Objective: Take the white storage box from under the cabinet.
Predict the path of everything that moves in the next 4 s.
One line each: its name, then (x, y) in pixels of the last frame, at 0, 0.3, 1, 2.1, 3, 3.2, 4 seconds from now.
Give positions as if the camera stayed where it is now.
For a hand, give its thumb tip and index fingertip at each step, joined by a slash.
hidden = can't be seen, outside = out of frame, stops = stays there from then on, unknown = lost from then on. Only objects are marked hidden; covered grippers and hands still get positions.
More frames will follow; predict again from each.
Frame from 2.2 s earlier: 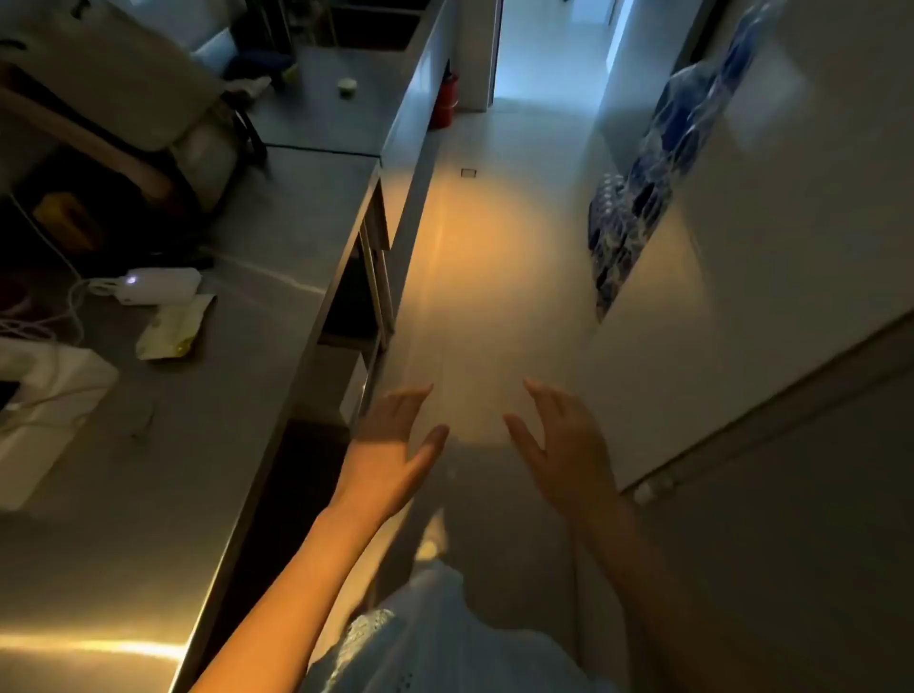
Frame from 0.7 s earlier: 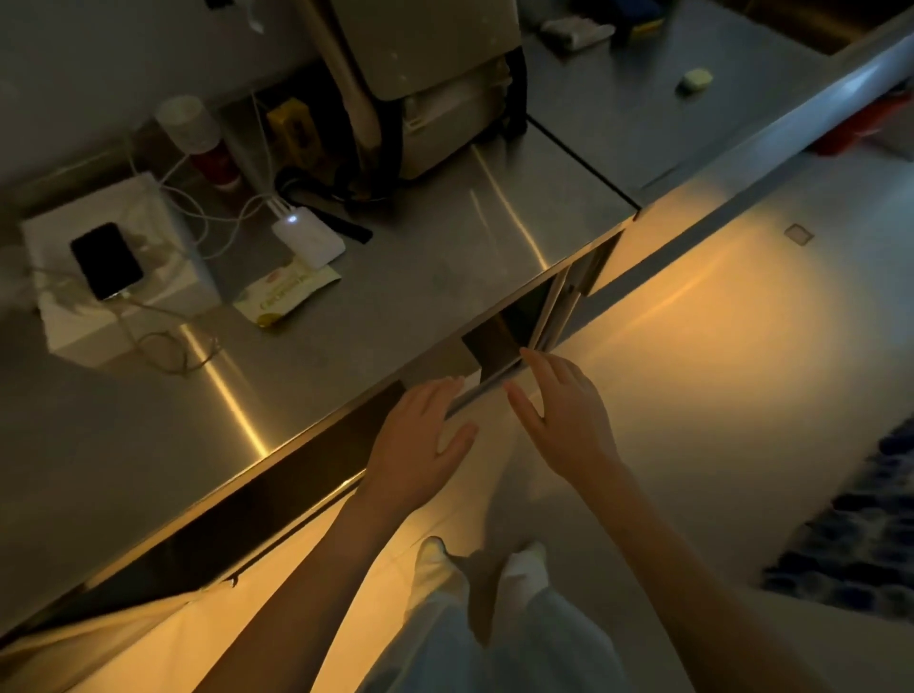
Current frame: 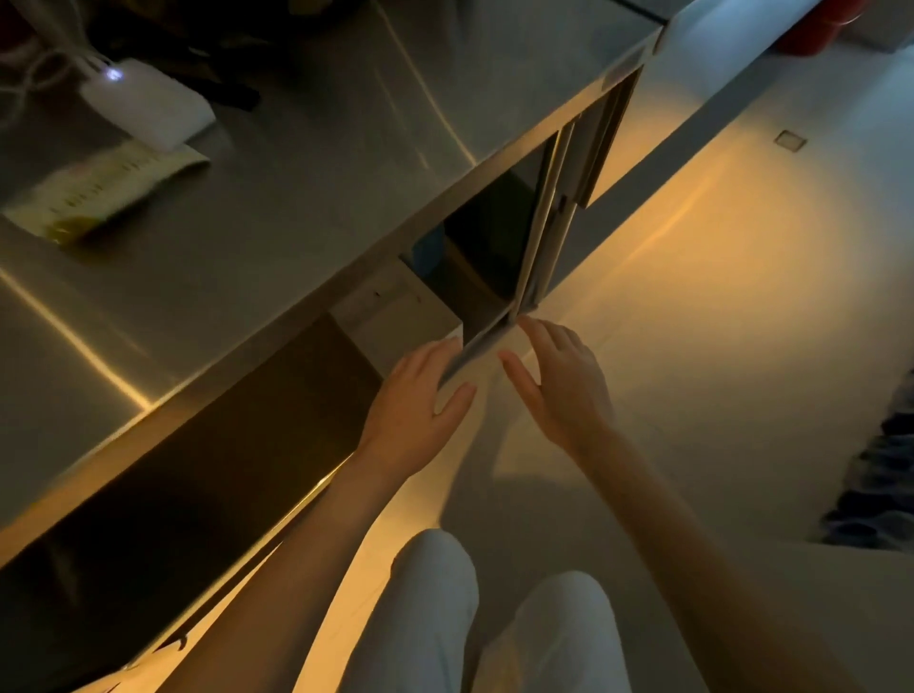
white open storage box: (398, 320) (398, 320) (398, 320) (401, 342) (416, 377) (417, 376) (477, 397)
left hand: (474, 381)/(462, 335) (456, 390)/(448, 361) (422, 397)/(410, 371) (409, 394)/(400, 382) (420, 431)/(408, 414) (413, 410)/(391, 396) (448, 448)/(433, 406)
right hand: (504, 349)/(518, 319) (482, 375)/(493, 347) (439, 382)/(444, 356) (441, 364)/(441, 344) (457, 393)/(461, 370) (457, 370)/(461, 344) (530, 444)/(531, 402)

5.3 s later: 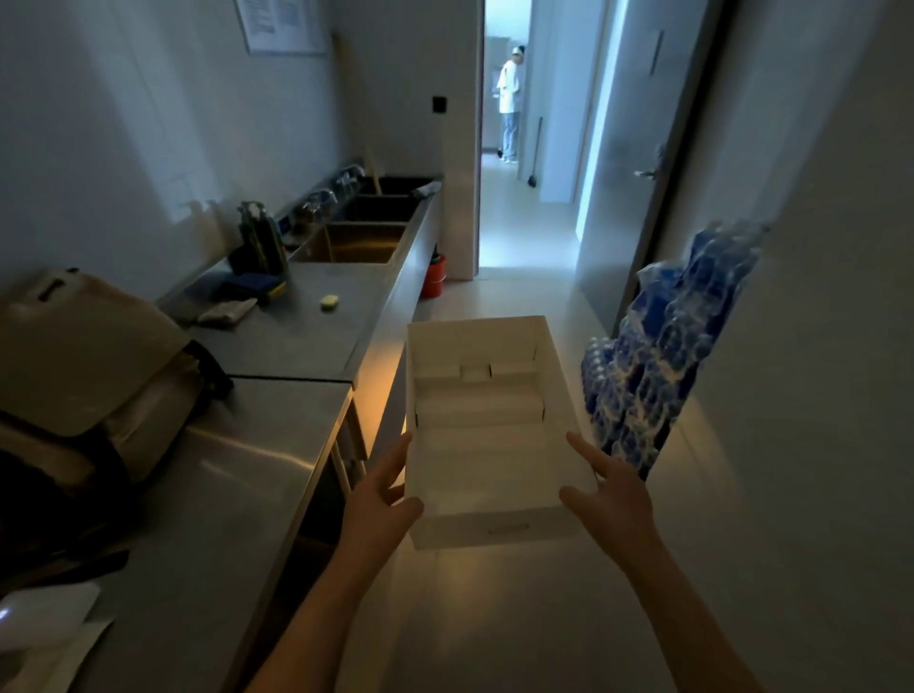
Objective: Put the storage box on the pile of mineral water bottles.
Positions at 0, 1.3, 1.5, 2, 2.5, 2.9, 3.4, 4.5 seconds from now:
white open storage box: (490, 429) (526, 312) (527, 286) (532, 247) (593, 203) (672, 161) (722, 173) (750, 190)
left hand: (427, 504)/(415, 430) (485, 339)/(480, 295) (493, 309)/(485, 273) (497, 256)/(494, 232) (551, 209)/(558, 181) (624, 171)/(638, 140) (678, 178)/(694, 144) (731, 159)/(745, 152)
right hand: (562, 492)/(567, 430) (568, 345)/(576, 315) (567, 315)/(575, 288) (554, 271)/(568, 252) (602, 228)/(624, 211) (671, 192)/(699, 171) (712, 193)/(748, 179) (772, 181)/(804, 177)

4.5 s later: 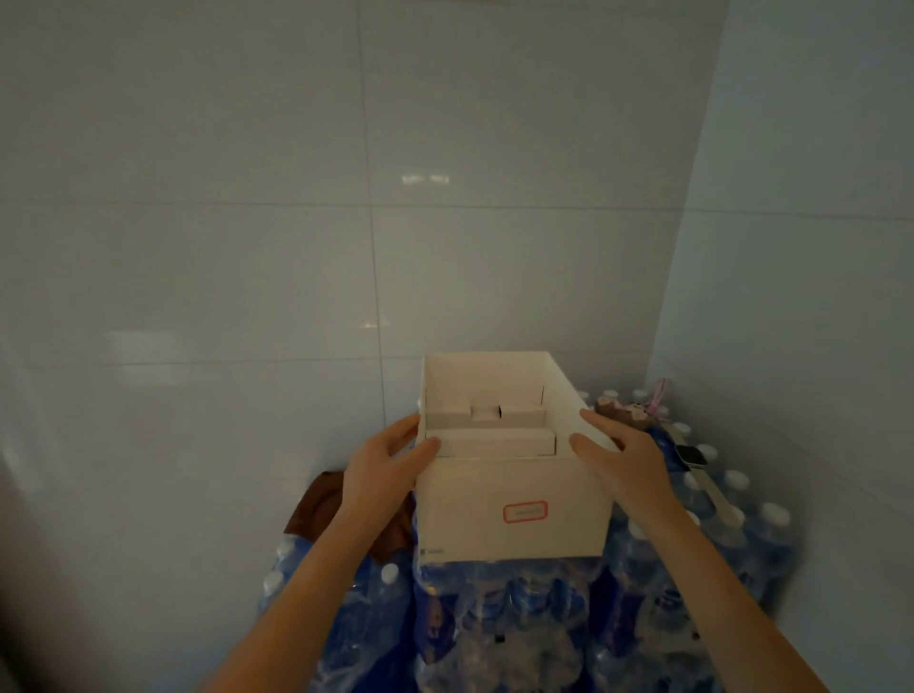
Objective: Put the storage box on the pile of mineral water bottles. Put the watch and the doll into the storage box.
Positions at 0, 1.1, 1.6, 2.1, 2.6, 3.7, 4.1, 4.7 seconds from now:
white open storage box: (504, 457) (504, 437) stops
smartwatch with light strap: (690, 456) (690, 456) (690, 456) (690, 456) (690, 456) (689, 453) (707, 418) (693, 322)
brown plush doll with pink strap: (624, 414) (624, 414) (624, 414) (624, 414) (624, 414) (632, 418) (655, 392) (627, 296)
left hand: (435, 437)/(427, 411) (521, 683)/(517, 641) outside (706, 576)/(698, 561) (677, 444)/(669, 425) (652, 427)/(627, 403) (679, 398)/(663, 382) (659, 310)/(635, 291)
right hand: (571, 435)/(582, 406) (593, 672)/(614, 626) outside (735, 573)/(731, 544) (698, 445)/(697, 426) (679, 455)/(687, 448) (691, 425)/(702, 415) (676, 331)/(698, 301)

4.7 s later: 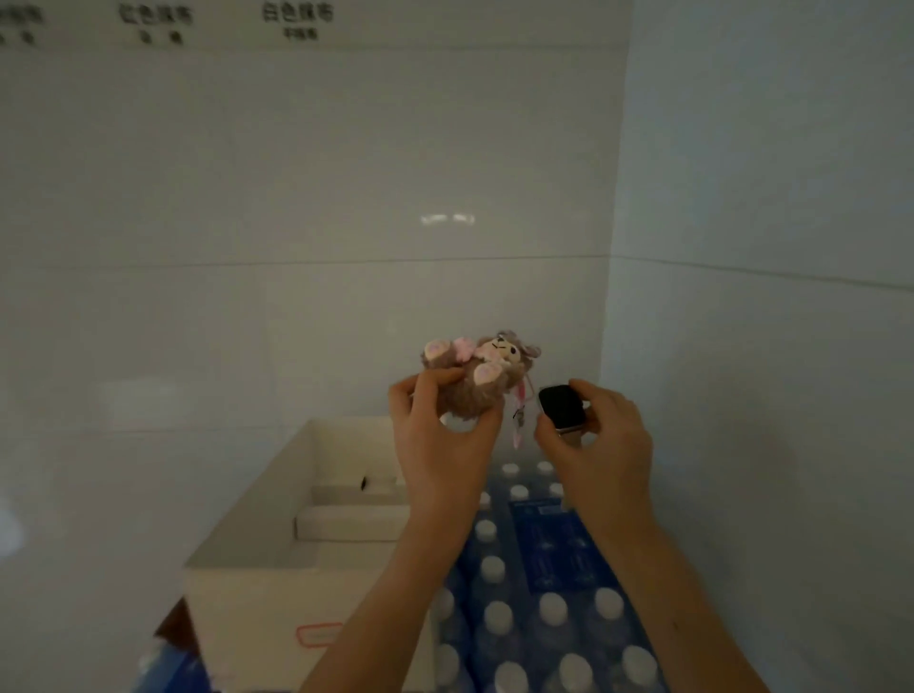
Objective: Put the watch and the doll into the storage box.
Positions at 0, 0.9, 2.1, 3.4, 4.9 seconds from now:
white open storage box: (314, 564) (314, 564) (314, 564) (314, 564) (258, 567)
smartwatch with light strap: (561, 407) (362, 405) (402, 437) (367, 461) (225, 487)
brown plush doll with pink strap: (478, 374) (282, 428) (352, 521) (392, 533) (340, 535)
left hand: (500, 397)/(467, 374) (256, 455)/(242, 426) (312, 506)/(343, 478) (277, 494)/(280, 441) (158, 534)/(185, 451)
right hand: (540, 418)/(570, 379) (351, 411)/(373, 383) (397, 451)/(403, 418) (364, 472)/(359, 449) (354, 517)/(353, 443)

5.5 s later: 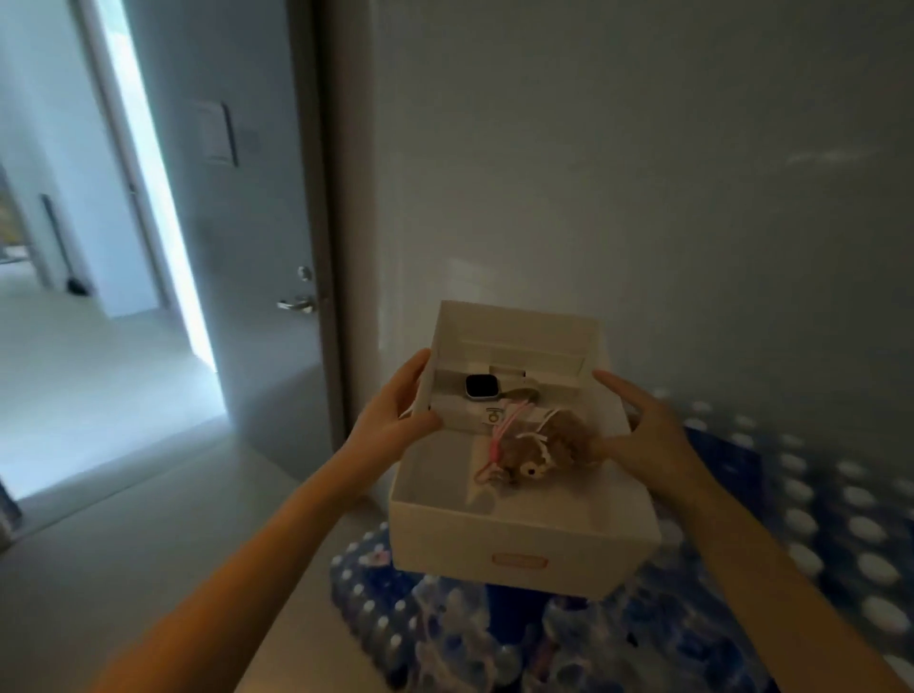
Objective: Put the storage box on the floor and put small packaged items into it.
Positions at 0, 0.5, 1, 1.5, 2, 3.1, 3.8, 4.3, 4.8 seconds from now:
white open storage box: (520, 451) (261, 439) (212, 429) (262, 397) (292, 384) (283, 486) (291, 549) (297, 567) (297, 565)
smartwatch with light strap: (483, 386) (248, 392) (205, 396) (258, 374) (306, 362) (292, 464) (298, 528) (303, 543) (305, 543)
brown plush doll with pink strap: (543, 447) (269, 429) (209, 414) (255, 371) (273, 350) (269, 453) (275, 523) (273, 537) (272, 533)
left hand: (454, 416)/(446, 348) (179, 424)/(179, 362) (145, 437)/(158, 387) (214, 404)/(227, 366) (254, 377)/(281, 351) (251, 479)/(271, 460) (263, 547)/(278, 527) (265, 566)/(283, 543) (270, 567)/(283, 538)
right hand: (576, 450)/(590, 370) (329, 440)/(336, 375) (256, 433)/(272, 390) (294, 404)/(305, 373) (306, 397)/(329, 371) (294, 497)/(310, 476) (299, 555)/(314, 536) (301, 577)/(319, 558) (305, 571)/(321, 553)

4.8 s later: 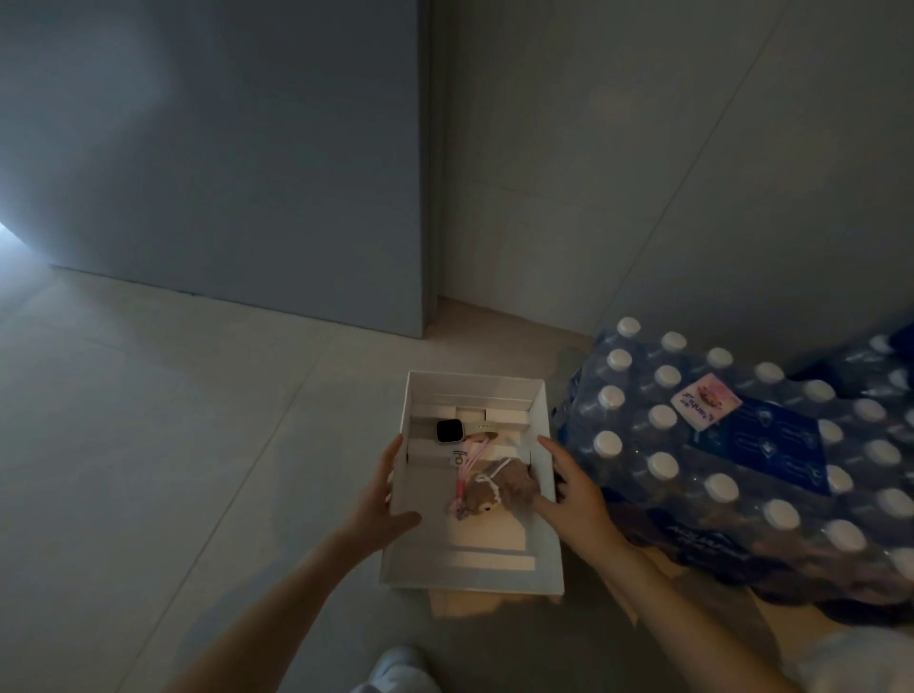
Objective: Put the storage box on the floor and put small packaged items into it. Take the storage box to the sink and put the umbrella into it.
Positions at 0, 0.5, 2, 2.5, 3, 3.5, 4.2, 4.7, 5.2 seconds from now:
white open storage box: (474, 483) (482, 479) (483, 478) (484, 478) (485, 478) (449, 428) hidden hidden hidden
smartwatch with light strap: (450, 430) (450, 430) (450, 430) (450, 430) (459, 426) (414, 371) hidden hidden hidden
brown plush doll with pink strap: (497, 487) (497, 487) (497, 487) (497, 487) (514, 478) (471, 322) hidden hidden hidden
small pink tissue pack: (706, 402) (701, 402) (466, 476) (450, 491) (449, 492) (401, 451) hidden hidden hidden
left hand: (415, 519)/(398, 441) (424, 510)/(409, 436) (418, 514)/(404, 438) (419, 514)/(408, 437) (416, 521)/(412, 437) (355, 498)/(352, 389) unknown
right hand: (522, 493)/(535, 438) (678, 407)/(705, 364) (454, 511)/(470, 446) (534, 492)/(539, 453) (540, 519)/(539, 457) (517, 479)/(515, 397) unknown

